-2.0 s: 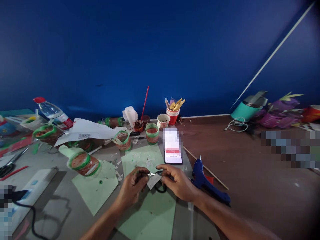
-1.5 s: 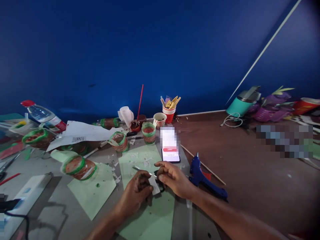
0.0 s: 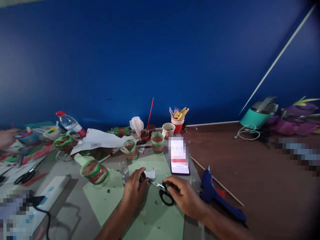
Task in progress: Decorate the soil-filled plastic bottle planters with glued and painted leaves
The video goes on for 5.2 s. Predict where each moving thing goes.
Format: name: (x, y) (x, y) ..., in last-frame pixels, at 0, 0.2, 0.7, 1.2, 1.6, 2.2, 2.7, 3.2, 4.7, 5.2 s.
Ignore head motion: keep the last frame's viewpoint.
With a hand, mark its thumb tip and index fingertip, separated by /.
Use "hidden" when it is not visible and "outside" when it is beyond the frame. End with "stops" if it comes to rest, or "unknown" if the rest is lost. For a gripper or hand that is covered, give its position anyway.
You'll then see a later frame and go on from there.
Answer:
black-handled scissors: (163, 189) (162, 190) (162, 191) (162, 191) (162, 190) (162, 190) hidden hidden (166, 198) (166, 198)
small white paper piece: (150, 175) (148, 175) (143, 174) (136, 174) (136, 174) (136, 174) hidden hidden hidden hidden
large white cardboard sheet: (99, 141) (99, 141) (99, 141) (90, 141) (101, 138) (108, 124) (127, 181) (156, 183) (151, 161) (153, 159)
left hand: (145, 177)/(145, 169) (144, 177)/(144, 168) (142, 177)/(144, 165) (113, 141)/(113, 143) (105, 152)/(106, 151) (103, 131)/(104, 128) (138, 148)/(125, 155) (144, 180)/(149, 176) (151, 182)/(152, 172) (155, 184)/(152, 174)
right hand: (168, 187)/(162, 184) (168, 187)/(161, 185) (167, 189)/(160, 186) (167, 188)/(161, 187) (167, 188)/(161, 187) (167, 188)/(160, 188) (178, 171)/(167, 176) (173, 181)/(171, 177) (171, 178)/(172, 180) (173, 176)/(172, 176)

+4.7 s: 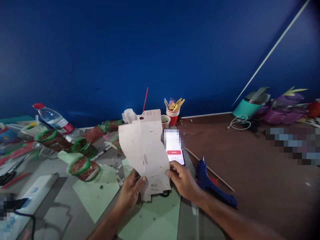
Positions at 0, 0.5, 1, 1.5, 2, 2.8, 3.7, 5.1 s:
black-handled scissors: (166, 193) (166, 193) (166, 193) (166, 193) (166, 193) (166, 193) (154, 201) (128, 225)
large white cardboard sheet: (146, 155) (148, 153) (149, 151) (141, 150) (134, 147) (133, 148) (128, 162) (139, 221)
left hand: (146, 176)/(148, 166) (150, 178)/(147, 168) (151, 181)/(149, 170) (149, 179)/(144, 164) (144, 176)/(140, 161) (144, 180)/(143, 160) (153, 203)/(160, 180) unknown
right hand: (167, 171)/(167, 173) (169, 169)/(167, 169) (171, 165)/(167, 161) (175, 163)/(172, 154) (172, 164)/(168, 154) (164, 185)/(161, 177) (168, 162)/(169, 157) (183, 203)/(179, 198)

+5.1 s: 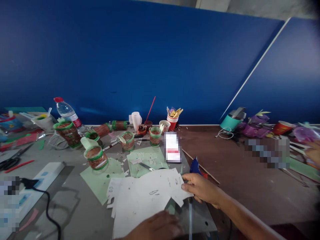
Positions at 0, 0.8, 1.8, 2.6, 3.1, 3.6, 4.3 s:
black-handled scissors: (150, 168) (150, 168) (149, 155) stops
large white cardboard sheet: (145, 198) (134, 201) (139, 193) (141, 187) stops
right hand: (181, 187)/(177, 186) (174, 175)/(172, 175) (155, 157)/(156, 155) (137, 145)/(138, 143) (136, 145)/(138, 141) (136, 144)/(138, 140) (138, 139)/(137, 134)

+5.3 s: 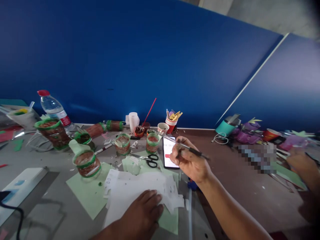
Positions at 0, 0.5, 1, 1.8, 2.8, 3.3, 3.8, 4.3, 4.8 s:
large white cardboard sheet: (135, 193) (129, 198) (128, 198) (131, 199) (134, 199) (128, 200) stops
black and clear pen: (191, 151) (182, 167) (179, 176) (182, 176) (183, 186) (182, 173) (185, 179) (185, 183) (185, 186)
left hand: (156, 222)/(164, 209) (154, 235)/(159, 205) (177, 237)/(184, 226) (176, 235)/(185, 226) (174, 239)/(182, 232) outside/(182, 226) (176, 239)/(183, 227) (174, 239)/(183, 225) (177, 237)/(184, 223)
right hand: (182, 152)/(178, 144) (175, 167)/(174, 165) (173, 176)/(169, 177) (178, 183)/(180, 161) (186, 194)/(177, 195) (175, 181)/(173, 181) (175, 182)/(168, 183) (172, 188)/(168, 189) (171, 191)/(168, 191)

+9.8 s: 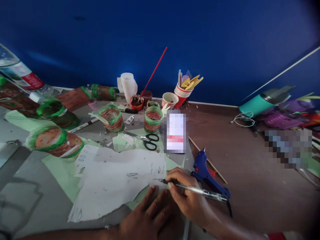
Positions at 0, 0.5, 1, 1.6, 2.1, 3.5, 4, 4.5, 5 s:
black and clear pen: (193, 189) (192, 188) (189, 192) (188, 192) (187, 191) (194, 189) (190, 192) stops

